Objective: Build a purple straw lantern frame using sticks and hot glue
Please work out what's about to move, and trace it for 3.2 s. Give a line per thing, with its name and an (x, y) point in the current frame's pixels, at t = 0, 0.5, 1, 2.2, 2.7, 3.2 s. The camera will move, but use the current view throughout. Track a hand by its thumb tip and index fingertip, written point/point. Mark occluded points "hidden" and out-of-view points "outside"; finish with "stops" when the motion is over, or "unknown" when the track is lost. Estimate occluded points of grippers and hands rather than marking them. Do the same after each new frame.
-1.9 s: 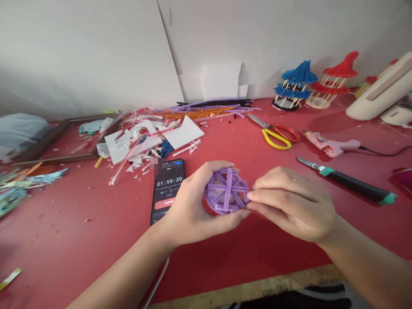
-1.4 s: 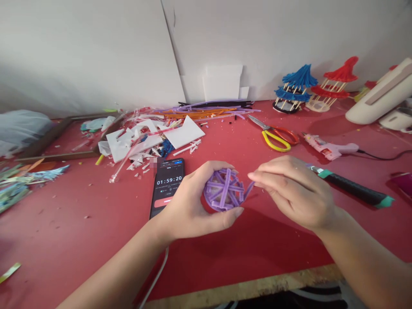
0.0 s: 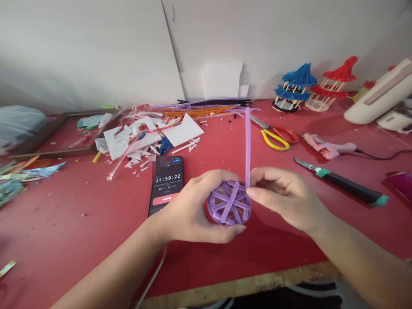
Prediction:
purple lantern frame with wooden sticks: (229, 203) (230, 203) (222, 184) (205, 166) (215, 176) (217, 183)
purple pipe cleaner: (248, 175) (242, 176) (255, 163) (257, 180) stops
pink hot glue gun: (328, 148) (328, 148) (328, 148) hidden hidden (289, 193)
left hand: (241, 231)/(240, 188) (244, 231)/(244, 188) (242, 207)/(226, 169) (226, 177)/(214, 166) (228, 184)/(219, 170) (232, 190)/(222, 175)
right hand: (245, 192)/(247, 194) (245, 192)/(247, 186) (252, 174)/(258, 163) unknown

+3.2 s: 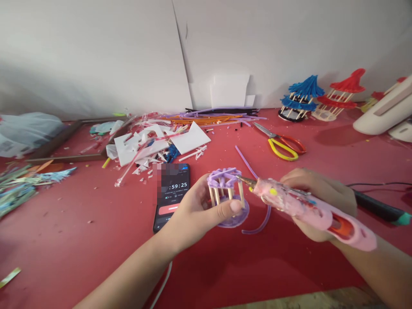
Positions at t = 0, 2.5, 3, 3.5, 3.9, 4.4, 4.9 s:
purple lantern frame with wooden sticks: (227, 193) (226, 192) (218, 182) (217, 181) (219, 182) (234, 199) (236, 201)
purple pipe cleaner: (257, 178) (257, 178) (257, 178) (257, 178) (280, 175) (258, 204) (264, 204)
pink hot glue gun: (309, 209) hidden (317, 149) (327, 162) stops
left hand: (244, 202)/(232, 185) (222, 189)/(237, 183) (215, 179)/(226, 171) (219, 177)/(222, 172) (223, 180)/(222, 176) (251, 204)/(243, 191) (249, 204)/(245, 193)

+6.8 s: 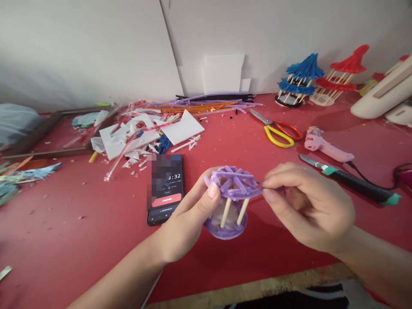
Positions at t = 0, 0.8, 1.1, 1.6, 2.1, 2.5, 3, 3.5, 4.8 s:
purple lantern frame with wooden sticks: (231, 201) (234, 210) (237, 213) (236, 207) (238, 206) (240, 203) (243, 201) (243, 191) (242, 193)
purple pipe cleaner: (259, 191) (265, 204) (265, 215) (263, 218) (263, 217) (266, 216) (268, 215) (265, 204) (262, 208)
left hand: (208, 183)/(230, 172) (213, 199)/(241, 180) (223, 208)/(245, 183) (218, 197)/(239, 178) (210, 185)/(240, 174) (221, 189)/(231, 167) (223, 185)/(222, 180) (225, 191)/(229, 178) (227, 192)/(223, 183)
right hand: (268, 191)/(267, 195) (266, 205)/(266, 195) (263, 209)/(254, 187) (262, 218)/(260, 205) (264, 212)/(261, 201) (267, 207)/(263, 201) (270, 204)/(266, 200) (269, 194)/(264, 191) (269, 196)/(266, 193)

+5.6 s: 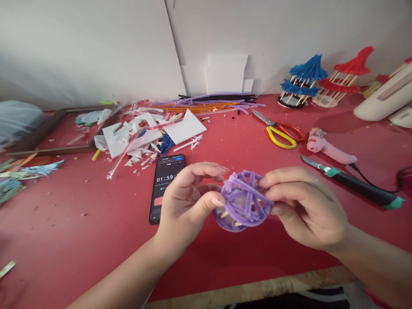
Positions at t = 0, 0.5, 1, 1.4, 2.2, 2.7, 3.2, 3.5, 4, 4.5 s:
purple lantern frame with wooden sticks: (243, 201) (243, 201) (243, 201) (244, 198) (246, 201) (247, 200) (244, 195) (245, 194) (245, 186) (243, 192)
purple pipe cleaner: (263, 218) (263, 212) (263, 210) (262, 202) (264, 206) (270, 206) (267, 203) (266, 200) (265, 192) (261, 201)
left hand: (229, 198)/(223, 177) (230, 203)/(226, 182) (231, 198)/(226, 177) (235, 205)/(234, 175) (237, 199)/(238, 177) (217, 175)/(222, 175) (192, 160)/(194, 200) (196, 161)/(202, 177) (213, 178)/(213, 151) (197, 163)/(200, 158)
right hand: (270, 203)/(265, 202) (270, 199)/(264, 196) (269, 199)/(264, 196) (268, 196)/(262, 193) (269, 196)/(264, 193) (275, 195)/(270, 192) (273, 192)/(269, 189) (272, 191)/(268, 189) (272, 186)/(268, 184) (269, 193)/(263, 192)

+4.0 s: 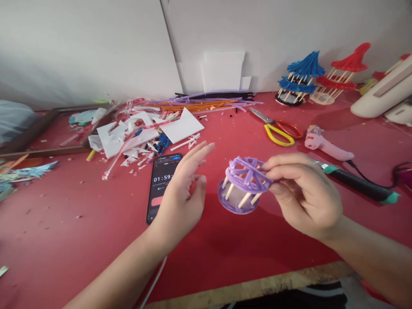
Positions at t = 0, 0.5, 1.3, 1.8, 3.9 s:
purple lantern frame with wooden sticks: (244, 185) (241, 190) (241, 190) (236, 193) (219, 180)
purple pipe cleaner: (264, 190) (260, 199) (260, 200) (254, 206) (256, 179)
pink hot glue gun: (324, 144) (324, 144) (324, 144) (324, 144) (326, 195)
left hand: (211, 177)/(211, 149) (194, 162)/(198, 157) (222, 195)/(220, 168) (245, 218)/(239, 173) (236, 194)/(217, 162)
right hand: (270, 184)/(267, 182) (268, 191)/(262, 190) (266, 192)/(258, 190) (259, 201)/(254, 196) (294, 188)/(294, 184)

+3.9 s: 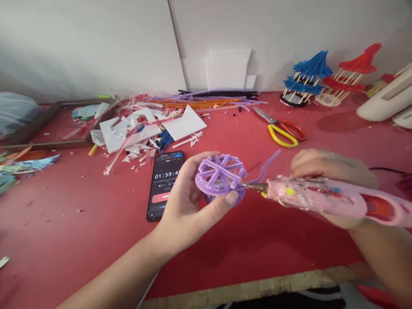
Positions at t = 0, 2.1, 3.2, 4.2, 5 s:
purple lantern frame with wooden sticks: (221, 179) (226, 181) (226, 179) (235, 188) (240, 190)
purple pipe cleaner: (259, 179) (262, 188) (261, 188) (261, 187) (268, 197)
pink hot glue gun: (332, 199) (330, 170) (297, 157) stops
left hand: (238, 194)/(219, 161) (242, 198)/(222, 165) (243, 196)/(225, 167) (250, 208)/(235, 175) (248, 204)/(241, 169)
right hand: (297, 190)/(297, 186) (307, 164)/(306, 163) (269, 189)/(266, 193) (266, 185)/(265, 190) (272, 195)/(279, 204)

